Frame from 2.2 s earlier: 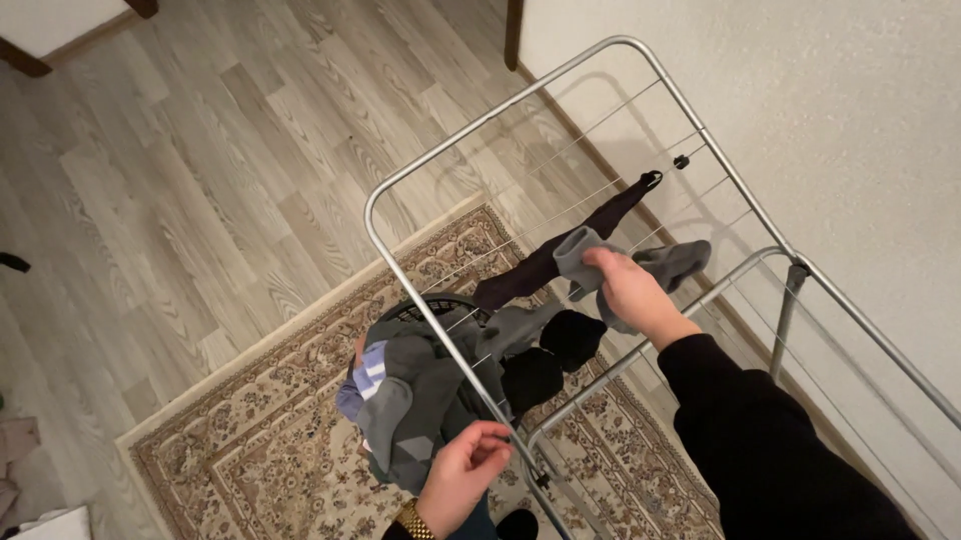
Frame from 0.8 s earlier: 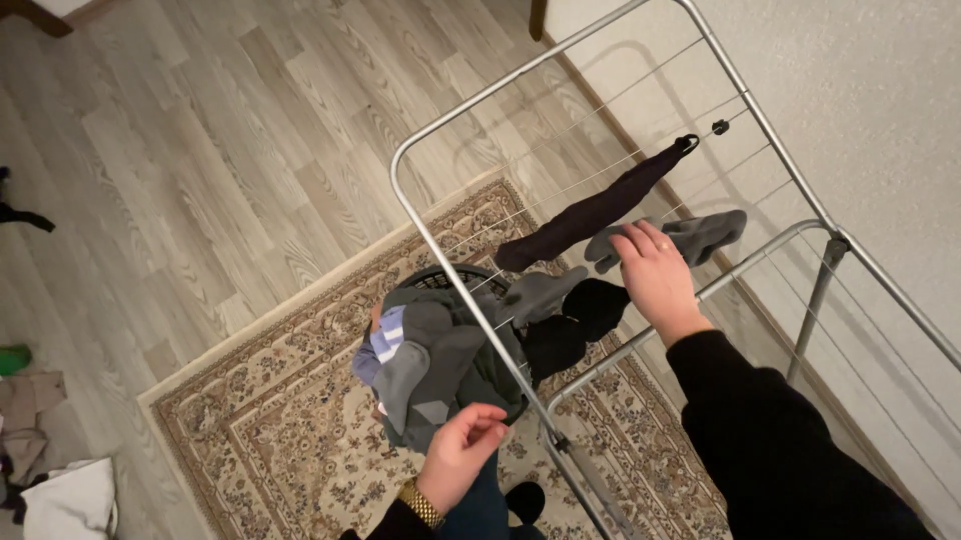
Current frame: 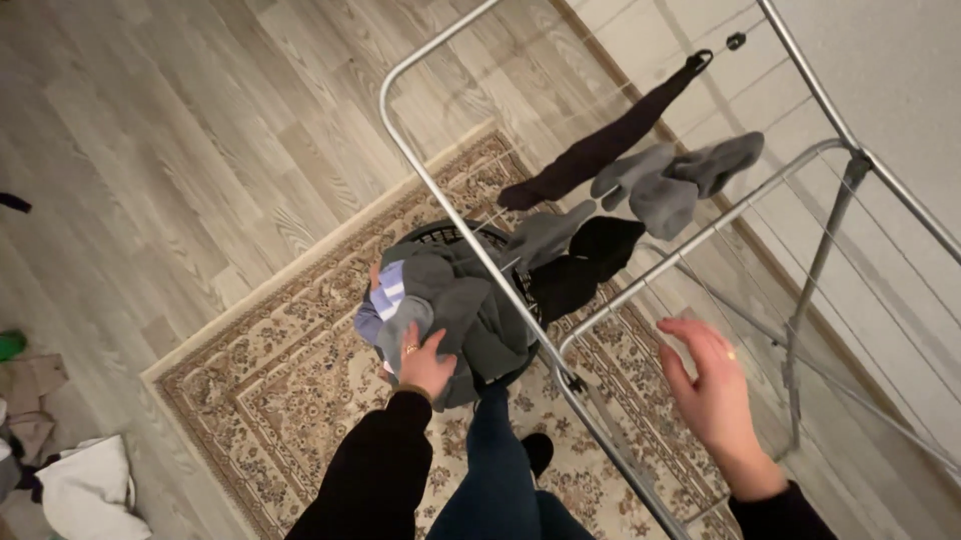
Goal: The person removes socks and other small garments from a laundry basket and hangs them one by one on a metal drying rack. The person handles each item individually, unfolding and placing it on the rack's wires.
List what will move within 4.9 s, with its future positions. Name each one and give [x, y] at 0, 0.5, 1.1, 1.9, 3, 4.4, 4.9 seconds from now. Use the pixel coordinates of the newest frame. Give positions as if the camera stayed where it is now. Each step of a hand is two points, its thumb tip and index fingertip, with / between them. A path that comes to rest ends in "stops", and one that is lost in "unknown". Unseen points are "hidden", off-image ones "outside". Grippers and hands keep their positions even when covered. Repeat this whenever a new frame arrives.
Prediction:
light grey sock: [402, 328] [404, 329] [397, 348] outside [822, 392] [710, 112] [706, 95]
left hand: [451, 354]/[443, 331] [450, 351]/[423, 329] [435, 375]/[414, 340] outside/[685, 447] [636, 515]/[645, 445] [490, 359]/[496, 337] [513, 354]/[518, 337]
right hand: [664, 351]/[660, 330] [674, 398]/[668, 370] [633, 438]/[623, 406] [616, 485]/[656, 393] [795, 343]/[770, 314] [725, 110]/[723, 80] [682, 115]/[683, 126]

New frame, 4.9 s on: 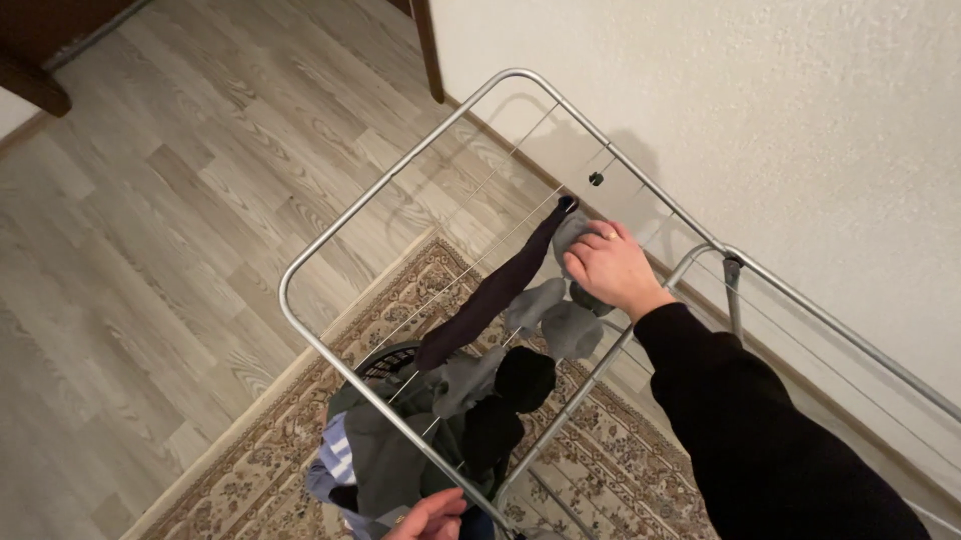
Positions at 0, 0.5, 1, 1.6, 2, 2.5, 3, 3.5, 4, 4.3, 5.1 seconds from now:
light grey sock: [577, 243] [592, 260] [586, 252] [582, 244] [584, 252] stops
dark grey sock with light patches: [396, 472] [396, 472] [396, 472] [396, 472] [396, 472] [396, 472] [413, 479] [412, 479] [402, 497] [412, 533] outside
left hand: [453, 519]/[461, 490] [464, 516]/[470, 493] [464, 529]/[470, 504] [449, 538]/[458, 510] [441, 534]/[450, 512] [417, 507]/[417, 493] [403, 487]/[375, 465] [387, 488]/[385, 483] [396, 529]/[390, 527] outside outside
right hand: [567, 252]/[574, 256] [601, 271]/[604, 260] [585, 270]/[596, 272] [576, 281]/[590, 274] [580, 292]/[592, 272] [594, 387]/[597, 360] [611, 487]/[609, 462] [600, 524]/[597, 490] outside outside outside

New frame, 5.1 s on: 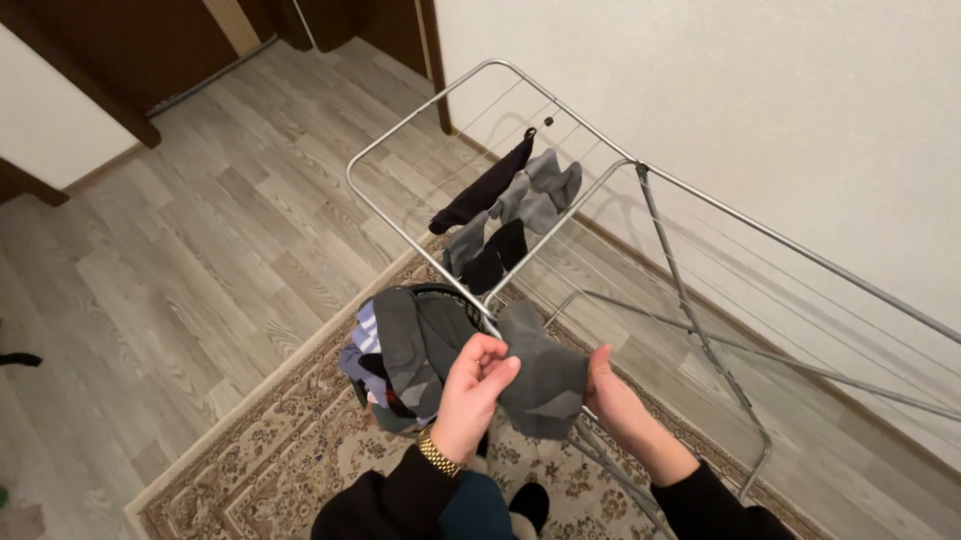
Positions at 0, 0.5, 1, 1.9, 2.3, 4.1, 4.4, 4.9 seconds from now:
dark grey sock with light patches: [538, 375] [506, 296] [460, 261] [433, 126] [402, 143] [425, 205] [411, 222] [411, 211]
left hand: [514, 357]/[507, 362] [492, 337]/[486, 320] [455, 378]/[463, 370] [388, 390]/[399, 389] [408, 403]/[418, 405] [420, 411]/[428, 414] [418, 403]/[427, 407] [410, 384]/[418, 385]
right hand: [602, 345]/[558, 358] [533, 313]/[516, 299] [502, 253]/[488, 254] [460, 124]/[452, 123] [423, 141]/[410, 139] [442, 208]/[433, 196] [426, 226]/[412, 211] [433, 224]/[422, 205]

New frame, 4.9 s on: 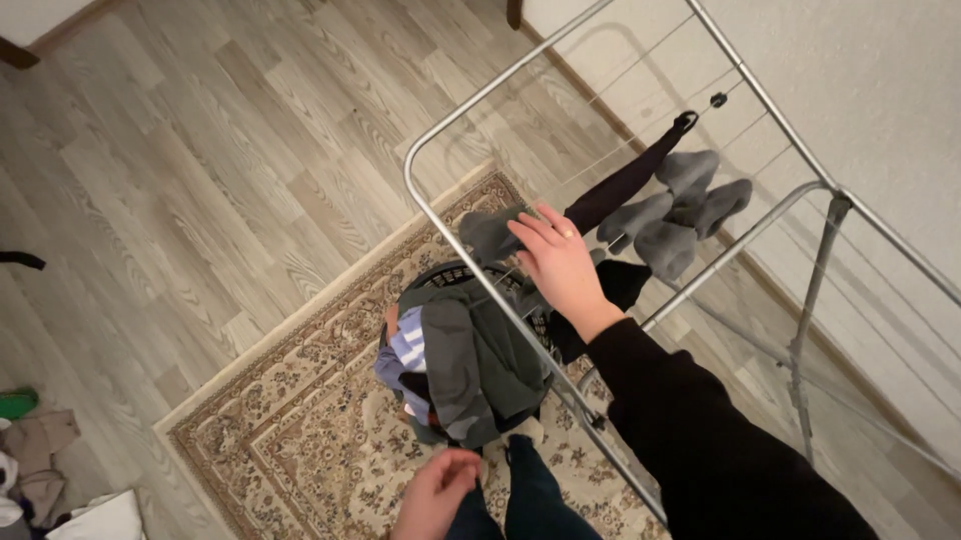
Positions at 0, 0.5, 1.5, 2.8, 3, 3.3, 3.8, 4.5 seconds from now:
dark grey sock with light patches: [455, 369] [455, 369] [461, 372] [520, 520] [544, 481] [607, 447] [657, 231] [599, 160]
left hand: [472, 465]/[480, 462] [443, 396]/[444, 390] [455, 380]/[454, 372] outside/[498, 506] outside/[492, 505] outside/[483, 508] [441, 459]/[471, 431] [473, 428]/[489, 410]
right hand: [521, 253]/[511, 225] [545, 357]/[542, 333] [515, 469]/[507, 451] [586, 454]/[548, 443] [599, 465]/[569, 429] [655, 426]/[631, 407] [712, 208]/[683, 180] [638, 121]/[614, 111]

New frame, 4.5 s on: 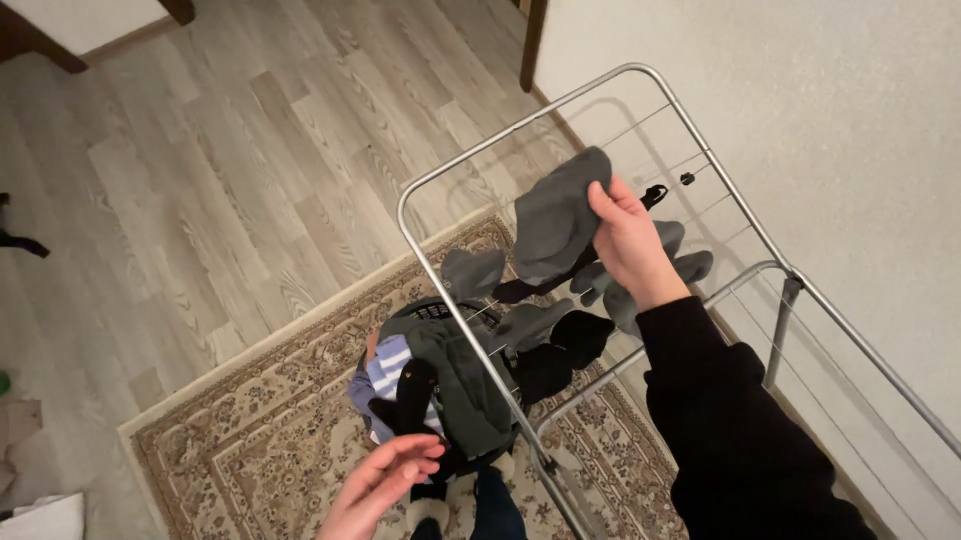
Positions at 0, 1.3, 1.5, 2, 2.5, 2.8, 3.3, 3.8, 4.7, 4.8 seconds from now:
dark grey sock with light patches: [557, 216] [576, 210] [575, 202] [574, 196] [563, 195] [549, 216] [531, 219] [530, 217] [532, 232] [537, 239]
left hand: [414, 451]/[436, 437] [510, 304]/[509, 261] stops
right hand: [593, 187]/[575, 176] [616, 189]/[605, 177] [615, 179]/[604, 167] [611, 180]/[600, 166] [589, 185]/[582, 173] [563, 210]/[557, 197] [549, 223]/[559, 205] [523, 252]/[529, 227] [539, 257]/[553, 214] [559, 247]/[575, 231]

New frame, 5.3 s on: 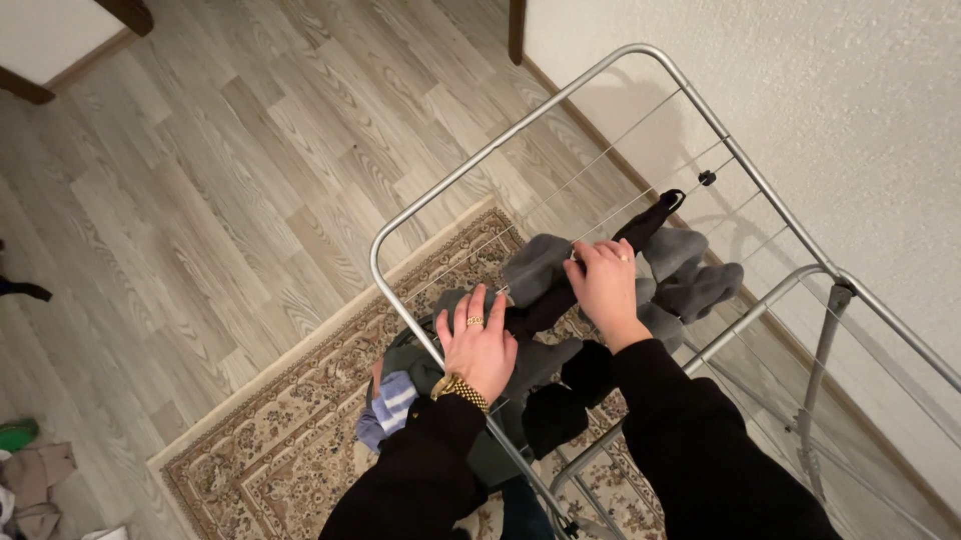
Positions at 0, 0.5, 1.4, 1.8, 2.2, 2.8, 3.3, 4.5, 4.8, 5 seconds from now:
black sock with colourful marks: hidden hidden hidden hidden [424, 446] [424, 446] [427, 443] outside outside [600, 487]
left hand: [506, 335]/[501, 296] [508, 337]/[501, 298] [505, 339]/[502, 302] [472, 349]/[464, 309] [395, 398]/[378, 369] [436, 462]/[438, 437] [444, 448]/[436, 434] outside outside [478, 537]/[498, 507]
right hand: [566, 265]/[576, 253] [572, 244]/[573, 237] [571, 271]/[553, 246] [568, 294]/[557, 265] [535, 376]/[524, 356] [533, 498]/[529, 481] [535, 519]/[529, 502] outside [577, 500]/[558, 474] [630, 407]/[614, 381]

